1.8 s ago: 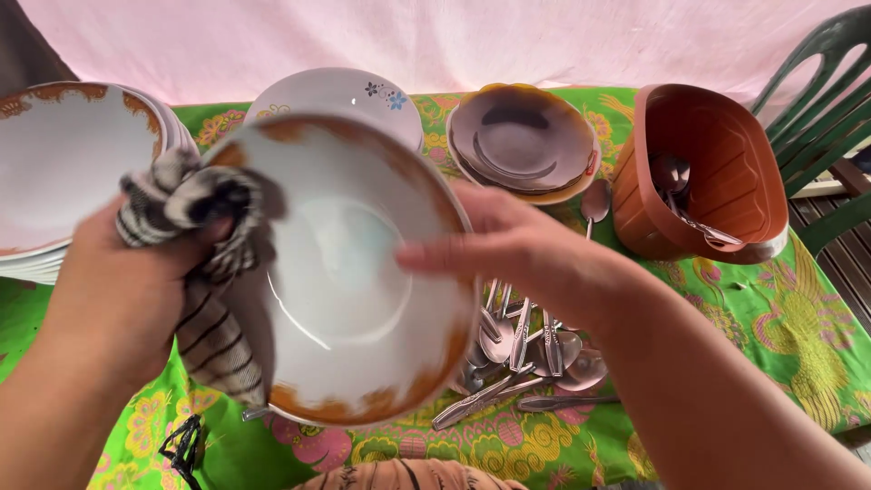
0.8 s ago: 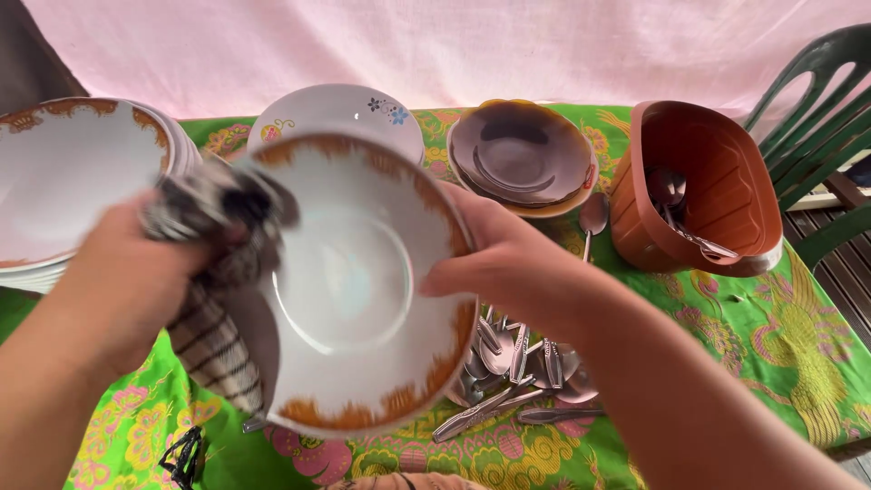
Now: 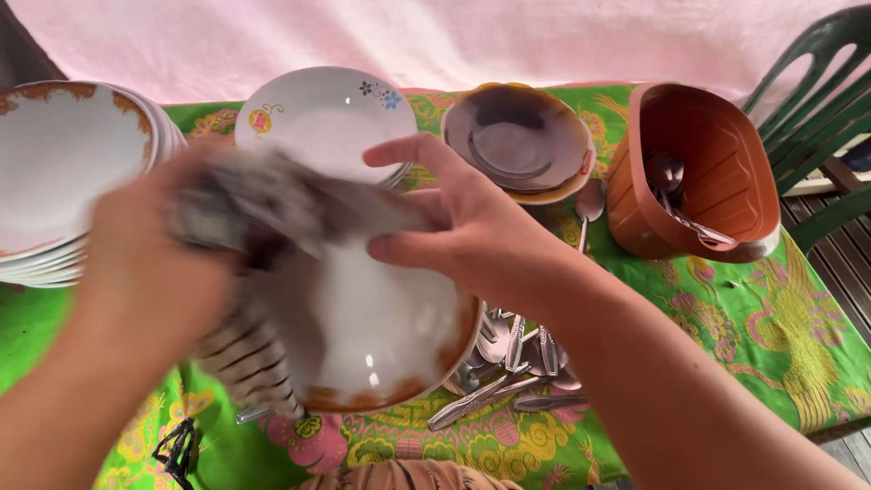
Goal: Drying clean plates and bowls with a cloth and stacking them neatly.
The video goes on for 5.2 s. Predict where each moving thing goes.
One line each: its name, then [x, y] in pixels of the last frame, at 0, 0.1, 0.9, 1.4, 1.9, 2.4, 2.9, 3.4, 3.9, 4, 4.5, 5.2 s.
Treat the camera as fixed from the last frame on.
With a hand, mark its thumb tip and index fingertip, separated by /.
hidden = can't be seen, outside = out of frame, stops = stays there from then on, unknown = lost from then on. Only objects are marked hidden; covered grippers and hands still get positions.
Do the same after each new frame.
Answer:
white bowl with orange rim: [357, 297] [328, 251] [338, 296] [358, 310] [319, 253] [348, 290] [332, 276] [358, 298] [333, 294] [343, 318] [378, 319] [355, 295]
black and white checked cloth: [248, 238] [198, 249] [202, 234] [275, 240] [184, 248] [239, 225] [211, 254] [259, 250] [220, 266] [268, 250] [313, 244] [245, 264]
left hand: [271, 243]/[282, 178] [214, 218]/[207, 168] [240, 239]/[238, 179] [285, 256]/[298, 200] [206, 223]/[198, 178] [264, 233]/[248, 170] [229, 225]/[227, 198] [269, 253]/[258, 197] [231, 234]/[242, 196] [250, 237]/[269, 195] [279, 252]/[298, 193] [249, 262]/[256, 198]
right hand: [377, 256]/[366, 170] [405, 271]/[373, 237] [379, 258]/[343, 228] [383, 272]/[368, 260] [394, 280]/[352, 209] [399, 268]/[373, 251] [411, 294]/[363, 224] [402, 269]/[380, 256] [406, 289]/[357, 249] [392, 300]/[339, 265] [368, 260]/[372, 238] [379, 256]/[365, 237]

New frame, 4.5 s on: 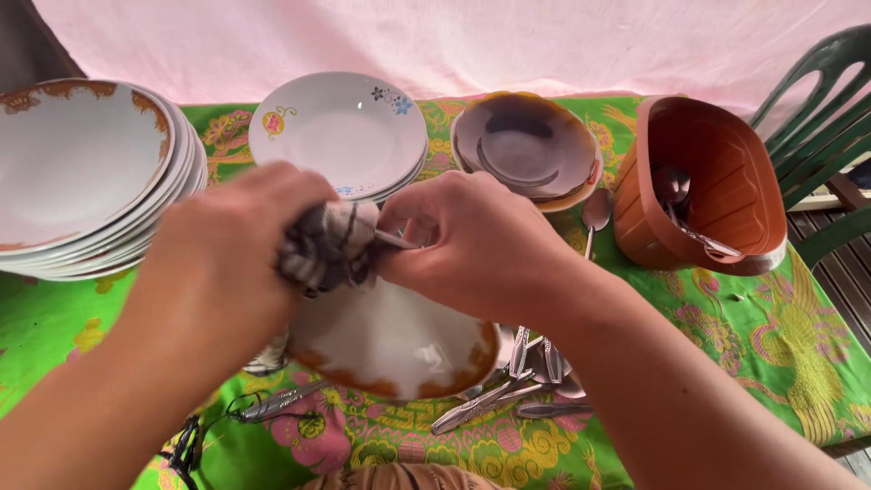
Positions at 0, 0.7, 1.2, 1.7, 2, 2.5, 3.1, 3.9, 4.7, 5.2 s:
white bowl with orange rim: [388, 324] [368, 299] [341, 283] [369, 306] [331, 275] [362, 292] [334, 157] [337, 155] [318, 138] [345, 125]
white bowl with orange rim: [68, 163] [68, 163] [68, 163] [68, 163] [68, 163] [68, 163] [68, 163] [68, 163] [68, 163] outside
black and white checked cloth: [324, 248] [256, 267] [223, 275] [292, 251] [201, 256] [234, 260] [268, 270] [268, 267] [105, 289] [15, 320]
left hand: [290, 256]/[310, 197] [260, 265]/[268, 202] [229, 232]/[223, 200] [273, 259]/[282, 205] [216, 221]/[212, 185] [266, 245]/[248, 210] [260, 207]/[227, 176] [259, 163]/[234, 141] [71, 220]/[89, 211] outside
right hand: [379, 264]/[382, 242] [391, 261]/[376, 241] [420, 299]/[375, 253] [384, 262]/[370, 241] [400, 292]/[363, 233] [402, 233]/[369, 208] [394, 161]/[426, 120] [389, 154]/[399, 134] [358, 130]/[381, 97] [136, 175]/[166, 129]

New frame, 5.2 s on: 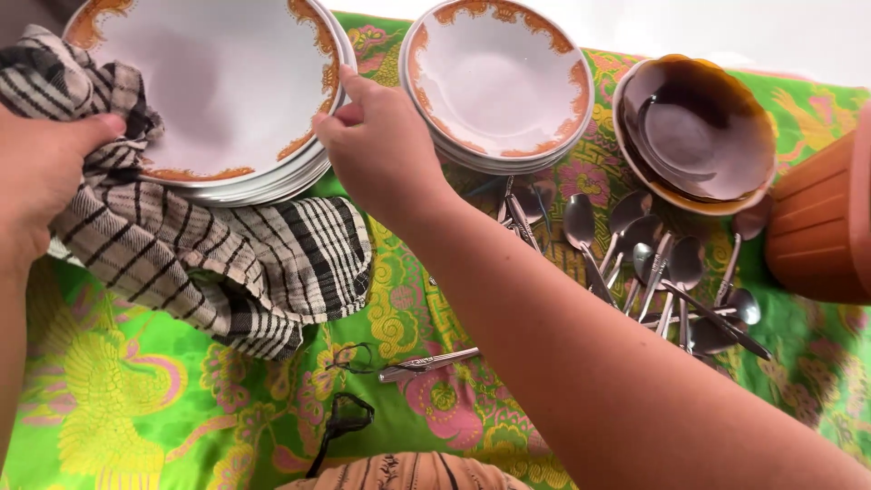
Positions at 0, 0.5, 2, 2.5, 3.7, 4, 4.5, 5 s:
white bowl with orange rim: [207, 79] [263, 95] outside outside outside outside outside outside
black and white checked cloth: [170, 231] hidden [678, 228] [696, 266] [611, 251] [608, 347] [636, 329] [609, 253]
right hand: [315, 115]/[344, 63] [394, 89]/[392, 84] [866, 288]/[696, 261] outside/[723, 262] outside/[772, 259] outside/[810, 252] outside/[814, 270] [793, 387]/[746, 281]

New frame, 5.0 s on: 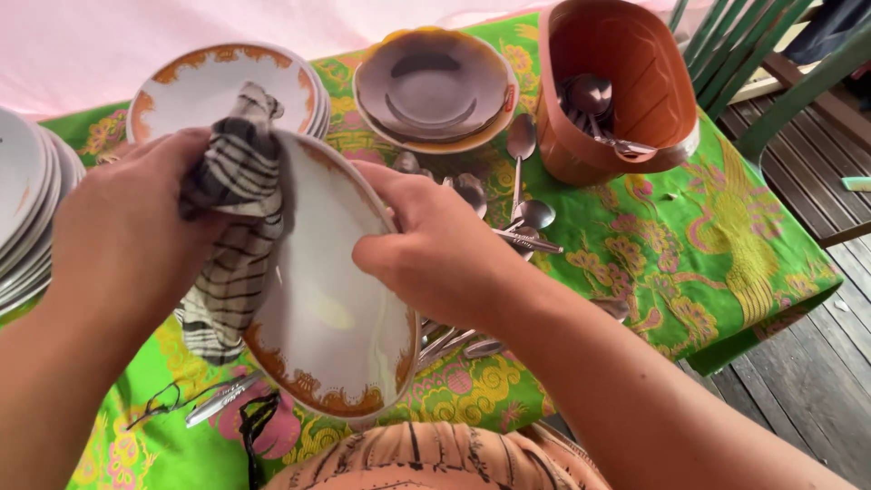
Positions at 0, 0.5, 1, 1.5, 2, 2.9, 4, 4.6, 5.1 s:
white bowl with orange rim: [327, 279] [357, 299] [329, 313] [292, 284] [355, 333] [344, 322] [354, 273] [316, 260] [337, 234]
black and white checked cloth: [238, 211] [274, 252] [261, 294] [217, 293] [274, 289] [252, 296] [270, 284] [226, 270] [252, 254]
left hand: [238, 215]/[225, 128] [264, 225]/[259, 153] [223, 234]/[263, 164] [206, 224]/[202, 152] [252, 225]/[265, 139] [227, 236]/[245, 155] [240, 213]/[227, 130] [219, 226]/[175, 140] [234, 156]/[227, 88]
right hand: [362, 256]/[305, 187] [358, 254]/[347, 236] [355, 301]/[308, 222] [314, 287]/[297, 223] [338, 243]/[312, 217] [333, 257]/[312, 245] [373, 252]/[332, 235] [331, 234]/[304, 236] [338, 214]/[320, 203]

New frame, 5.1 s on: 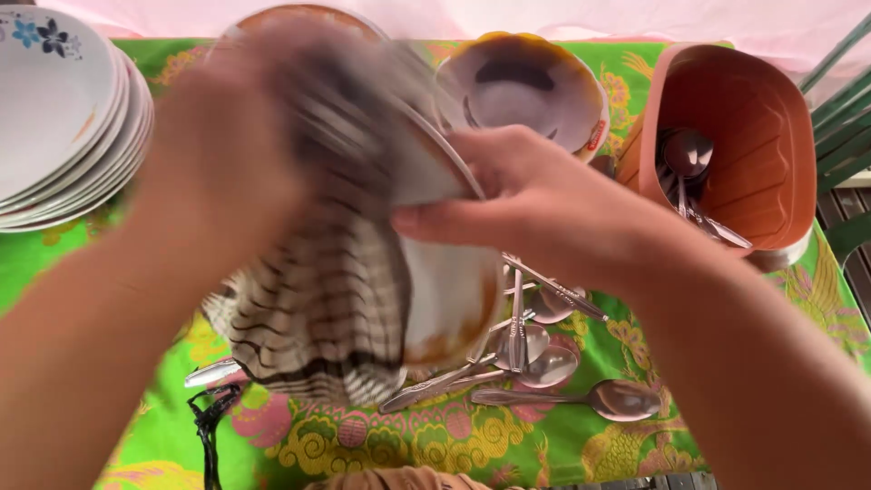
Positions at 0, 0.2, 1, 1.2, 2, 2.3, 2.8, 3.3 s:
white bowl with orange rim: [415, 245] [394, 196] [450, 294] [401, 272] [395, 254] [383, 243] [355, 175] [364, 232]
black and white checked cloth: [324, 245] [298, 219] [390, 261] [303, 268] [315, 271] [289, 265] [313, 274] [312, 292]
left hand: [332, 136]/[348, 65] [278, 147]/[255, 94] [378, 204]/[416, 101] [310, 180]/[302, 94] [291, 145]/[325, 44] [292, 171]/[272, 102] [245, 141]/[233, 85] [282, 199]/[258, 127]
right hand: [423, 226]/[402, 204] [467, 212]/[404, 161] [430, 194]/[401, 183] [434, 203]/[420, 91] [412, 222]/[367, 196] [426, 206]/[383, 180] [406, 249]/[370, 219] [415, 239]/[358, 212]

